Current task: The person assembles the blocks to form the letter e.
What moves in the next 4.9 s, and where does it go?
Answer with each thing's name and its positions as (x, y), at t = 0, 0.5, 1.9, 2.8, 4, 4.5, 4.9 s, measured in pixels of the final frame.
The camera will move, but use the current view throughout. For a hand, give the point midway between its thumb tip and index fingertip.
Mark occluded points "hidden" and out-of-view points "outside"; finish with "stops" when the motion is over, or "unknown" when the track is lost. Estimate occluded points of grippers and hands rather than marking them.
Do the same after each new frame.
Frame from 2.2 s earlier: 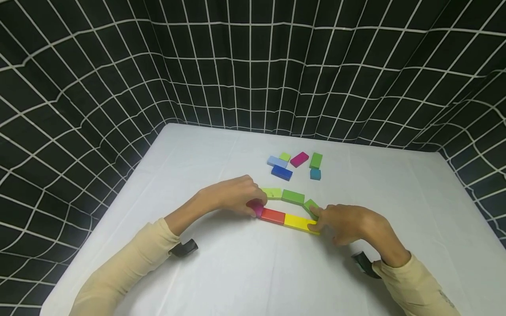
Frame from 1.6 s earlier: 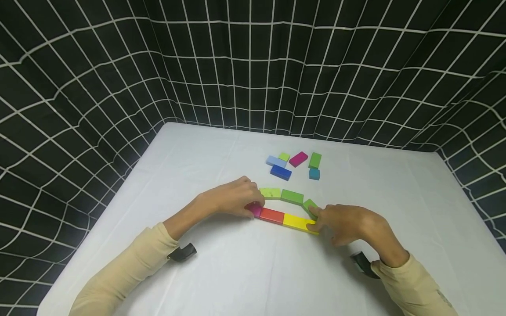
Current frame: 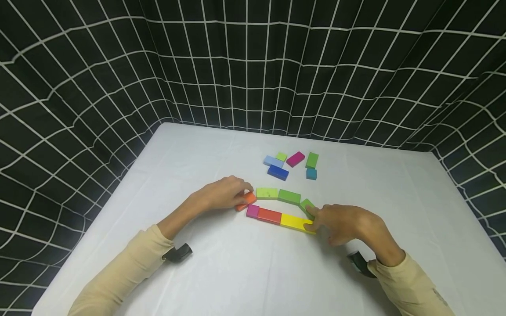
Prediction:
dark blue rectangular block: (277, 173) (277, 173) (279, 177) (233, 207) (230, 221) stops
left hand: (256, 199) (256, 198) (287, 179) (242, 210) (240, 218) (240, 219) (240, 204)
right hand: (323, 237) (322, 236) (323, 238) (323, 237) (323, 237) (322, 237) (315, 227)

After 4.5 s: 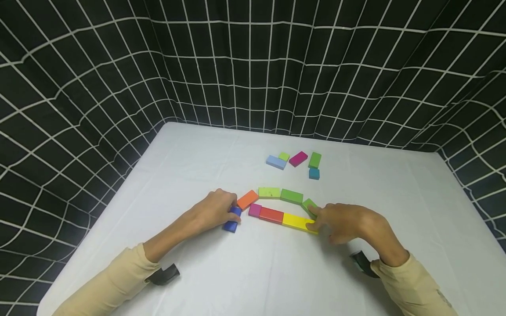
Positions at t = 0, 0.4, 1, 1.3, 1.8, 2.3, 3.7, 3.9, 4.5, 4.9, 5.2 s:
light blue rectangular block: (276, 162) (276, 162) (276, 162) (276, 162) (280, 173) (272, 189) (230, 242) (230, 242) (230, 242) (231, 244) (233, 246)
left hand: (242, 218) (242, 203) (250, 217) stops
right hand: (324, 237) (317, 227) (305, 165) (287, 166) (286, 178) (277, 193) (243, 254) (243, 255) (240, 254) (242, 247) (257, 219)

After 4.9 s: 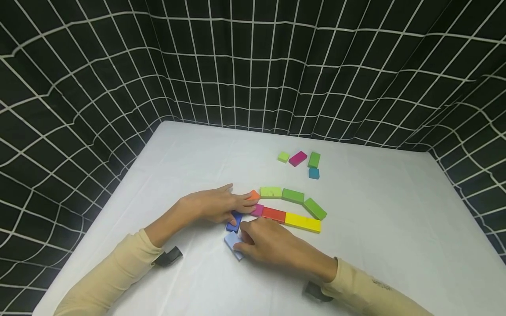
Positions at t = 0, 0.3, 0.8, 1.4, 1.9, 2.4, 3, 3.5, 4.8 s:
green rectangular block: (314, 160) (314, 160) (315, 161) (327, 167) (336, 166) (327, 178) (300, 212) (260, 265) (258, 265)
right hand: (247, 247) (261, 219) (317, 163) (329, 166) (337, 171) (328, 177) (304, 217) (263, 268) (281, 191)

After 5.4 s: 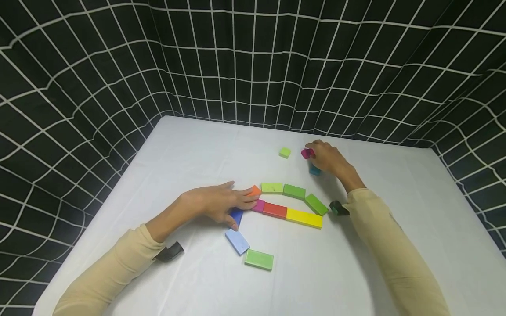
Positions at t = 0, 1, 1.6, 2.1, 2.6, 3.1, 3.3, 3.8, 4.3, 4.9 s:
magenta rectangular block: (308, 154) (321, 162) (294, 243) (286, 268) stops
small lime green square block: (285, 153) (285, 153) (285, 153) (285, 153) (285, 153) (285, 153) (285, 153) (285, 153) (289, 155) (291, 161)
right hand: (315, 153) (326, 165) (299, 248) (289, 272) (286, 271) (292, 244) (299, 208) (296, 154) (291, 158) (291, 164)

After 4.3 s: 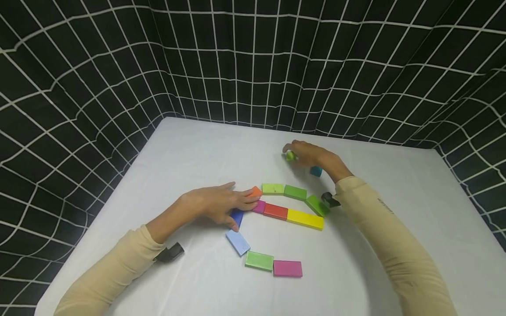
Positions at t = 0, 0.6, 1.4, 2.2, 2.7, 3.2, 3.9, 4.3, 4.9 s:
small lime green square block: (290, 155) (292, 162) (310, 237) (307, 269) stops
small teal square block: (316, 171) (316, 171) (316, 171) (316, 171) (316, 171) (316, 171) (317, 172) (319, 171) (326, 210)
right hand: (292, 159) (292, 164) (315, 243) (303, 273) (302, 275) (306, 237) (319, 175) (322, 176) (329, 216)

